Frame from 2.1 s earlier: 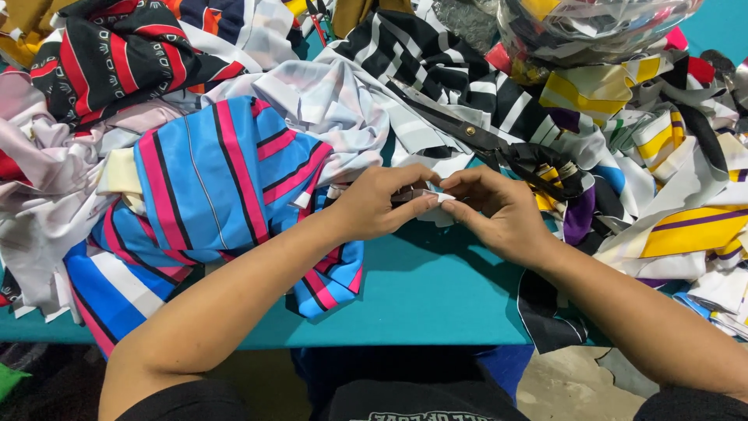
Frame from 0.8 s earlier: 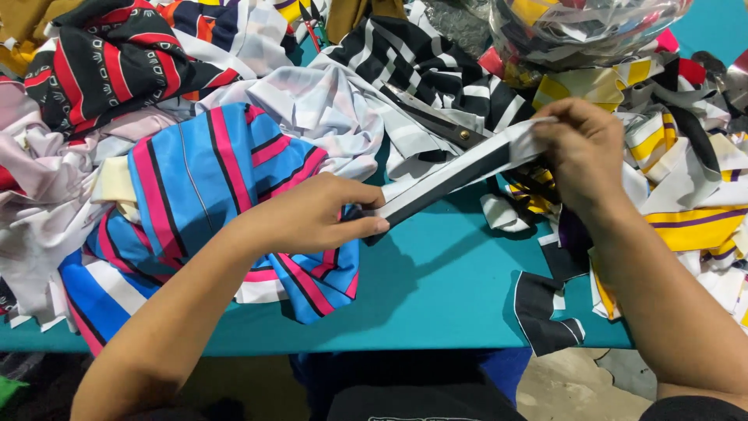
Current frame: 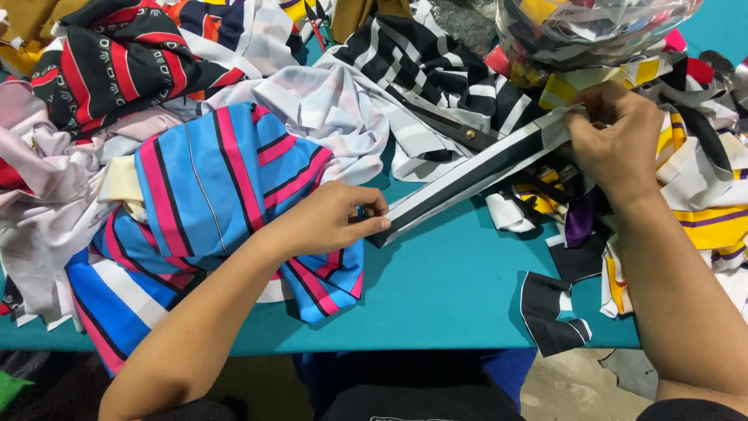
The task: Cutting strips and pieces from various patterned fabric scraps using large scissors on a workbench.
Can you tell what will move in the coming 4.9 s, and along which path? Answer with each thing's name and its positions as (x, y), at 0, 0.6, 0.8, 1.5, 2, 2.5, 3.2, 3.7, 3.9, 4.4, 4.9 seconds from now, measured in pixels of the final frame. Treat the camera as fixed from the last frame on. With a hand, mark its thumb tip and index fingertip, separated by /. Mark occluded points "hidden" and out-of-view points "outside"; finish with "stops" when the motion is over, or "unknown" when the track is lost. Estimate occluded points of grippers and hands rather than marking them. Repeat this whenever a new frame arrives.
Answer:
narrow black and white fabric strip: (477, 173) (479, 169) (483, 170) (478, 179) (486, 172) (451, 203) (401, 227) (431, 217) stops
left hand: (390, 223)/(387, 225) (390, 232)/(402, 204) (395, 239)/(401, 223) (398, 254)/(395, 245) (397, 250)/(401, 237) (399, 241)/(404, 227) (385, 212)/(386, 197) (396, 239)/(400, 216) (399, 239)/(400, 215) (395, 233)/(390, 211) (391, 218)/(390, 208)
right hand: (572, 111)/(572, 106) (575, 112)/(574, 106) (583, 111)/(579, 99) (569, 117)/(561, 107) (583, 95)/(577, 88) (483, 149)/(476, 146) (414, 201)/(402, 196) (451, 225)/(445, 196) (446, 231)/(440, 198) (470, 198)/(475, 183) (475, 195)/(471, 183)

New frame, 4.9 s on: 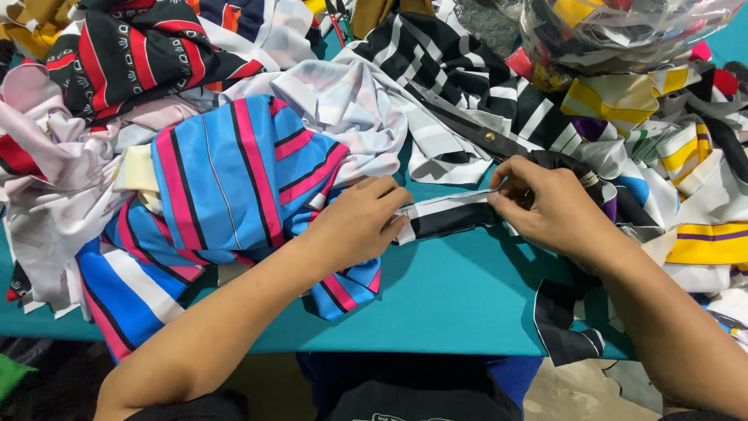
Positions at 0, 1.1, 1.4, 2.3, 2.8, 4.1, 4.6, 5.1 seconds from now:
narrow black and white fabric strip: (446, 216) (430, 228) (428, 229) (438, 235) (441, 238) (440, 240) (425, 249) (423, 236)
left hand: (407, 218)/(406, 207) (414, 240)/(420, 237) (407, 234)/(420, 222) (420, 252)/(415, 249) (430, 255)/(423, 255) (432, 250)/(424, 245) (420, 230)/(425, 223) (434, 245)/(438, 221)
right hand: (494, 198)/(491, 186) (434, 237)/(428, 205) (434, 242)/(423, 217) (449, 217)/(454, 195) (453, 218)/(451, 212) (446, 225)/(443, 216) (429, 250)/(432, 232) (437, 253)/(431, 242)

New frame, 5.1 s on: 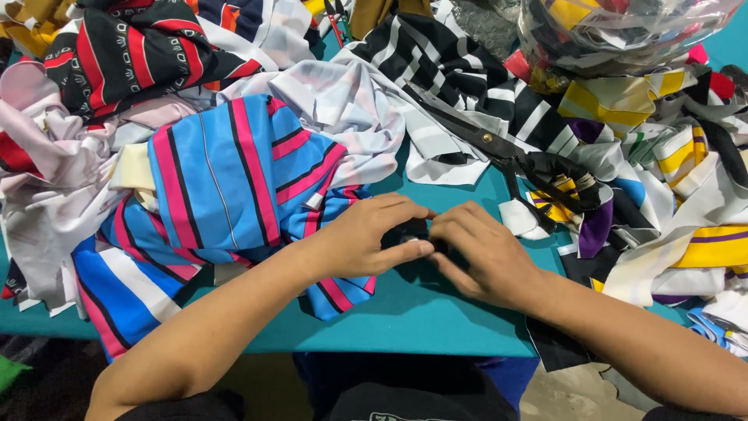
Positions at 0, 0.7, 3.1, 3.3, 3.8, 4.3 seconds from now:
left hand: (429, 244)/(433, 221) (427, 233)/(427, 235) unknown
right hand: (432, 252)/(427, 241) (443, 230)/(431, 218) unknown

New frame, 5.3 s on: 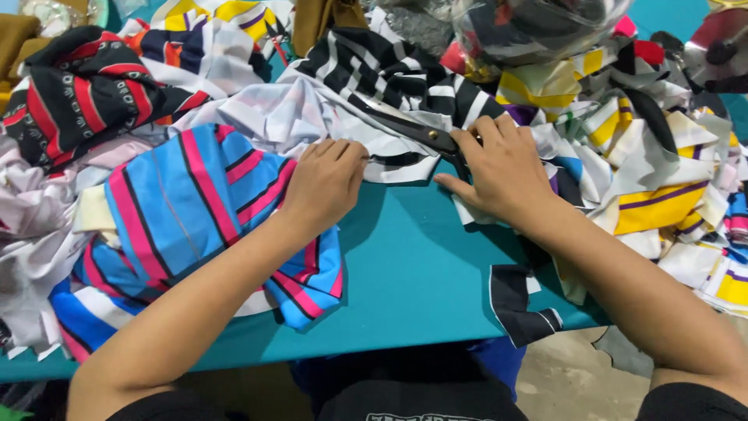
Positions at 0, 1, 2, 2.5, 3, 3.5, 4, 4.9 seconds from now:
large black scissors: (444, 140) (524, 103) (509, 115) stops
large black and white striped fabric: (388, 87) (388, 122) (383, 163) (405, 179) (426, 184) (427, 146) (406, 138) (390, 130)
left hand: (364, 163)/(365, 159) (392, 196)/(399, 162) (289, 235)/(331, 212) (354, 177)/(344, 134) (335, 132)/(354, 118) (314, 61)/(355, 29) (362, 154)/(353, 136) (425, 263)/(410, 255)
right hand: (441, 173)/(457, 133) (525, 119)/(539, 94) (455, 174)/(446, 158) (438, 207)/(425, 186) (509, 149)/(506, 148) (508, 121)/(520, 114) (469, 160)/(468, 134) (472, 164)/(453, 156)

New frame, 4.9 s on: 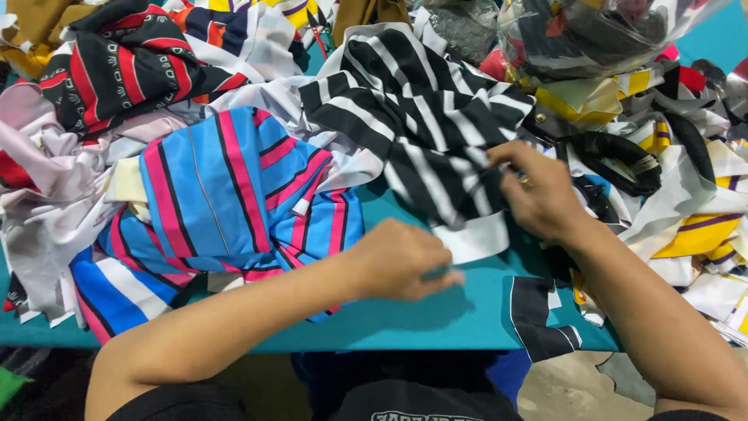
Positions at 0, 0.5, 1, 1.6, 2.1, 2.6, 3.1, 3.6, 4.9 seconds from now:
large black and white striped fabric: (427, 131) (434, 127) (412, 118) (412, 129) (406, 154) (408, 161) (407, 153) (412, 158) (432, 136)
left hand: (452, 268)/(437, 259) (344, 93)/(360, 86) (423, 188)/(425, 190) (423, 190)/(435, 187) (447, 260)/(444, 258) (449, 294)/(450, 285) (451, 293)/(449, 290) (458, 304)/(435, 282) (483, 226)/(486, 170)
right hand: (506, 173)/(487, 162) (526, 142)/(532, 120) (473, 181)/(472, 171) (517, 165)/(503, 162) (483, 167)/(487, 140) (502, 154)/(504, 144) (488, 169)/(481, 146) (517, 151)/(536, 114) (546, 140)/(564, 107)

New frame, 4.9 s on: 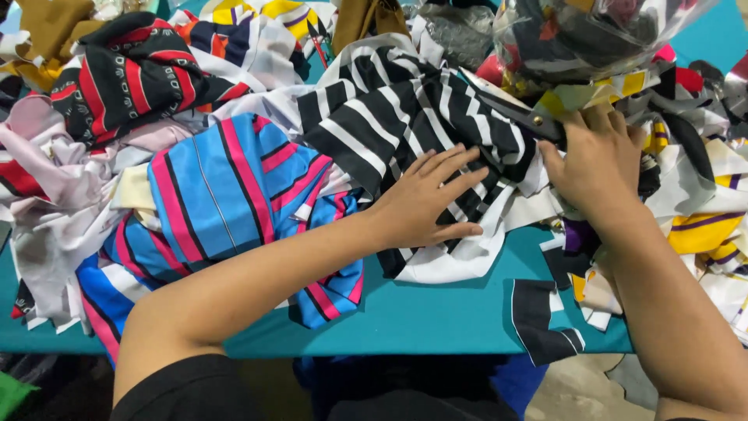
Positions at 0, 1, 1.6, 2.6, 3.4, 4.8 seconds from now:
large black scissors: (548, 127) (573, 113) (447, 201) (435, 172) (508, 129) (536, 124)
large black and white striped fabric: (421, 140) (396, 146) (396, 146) (396, 146) (386, 147) (439, 187)
left hand: (480, 230)/(482, 175) (453, 207)/(440, 216) (452, 203)/(468, 173) (413, 148)/(447, 160) (435, 206)/(437, 228) (403, 44)/(407, 34)
right hand: (542, 146)/(559, 113) (584, 120)/(603, 91) (456, 202)/(450, 184) (473, 215)/(455, 149) (498, 196)/(513, 138) (503, 172)/(542, 131)

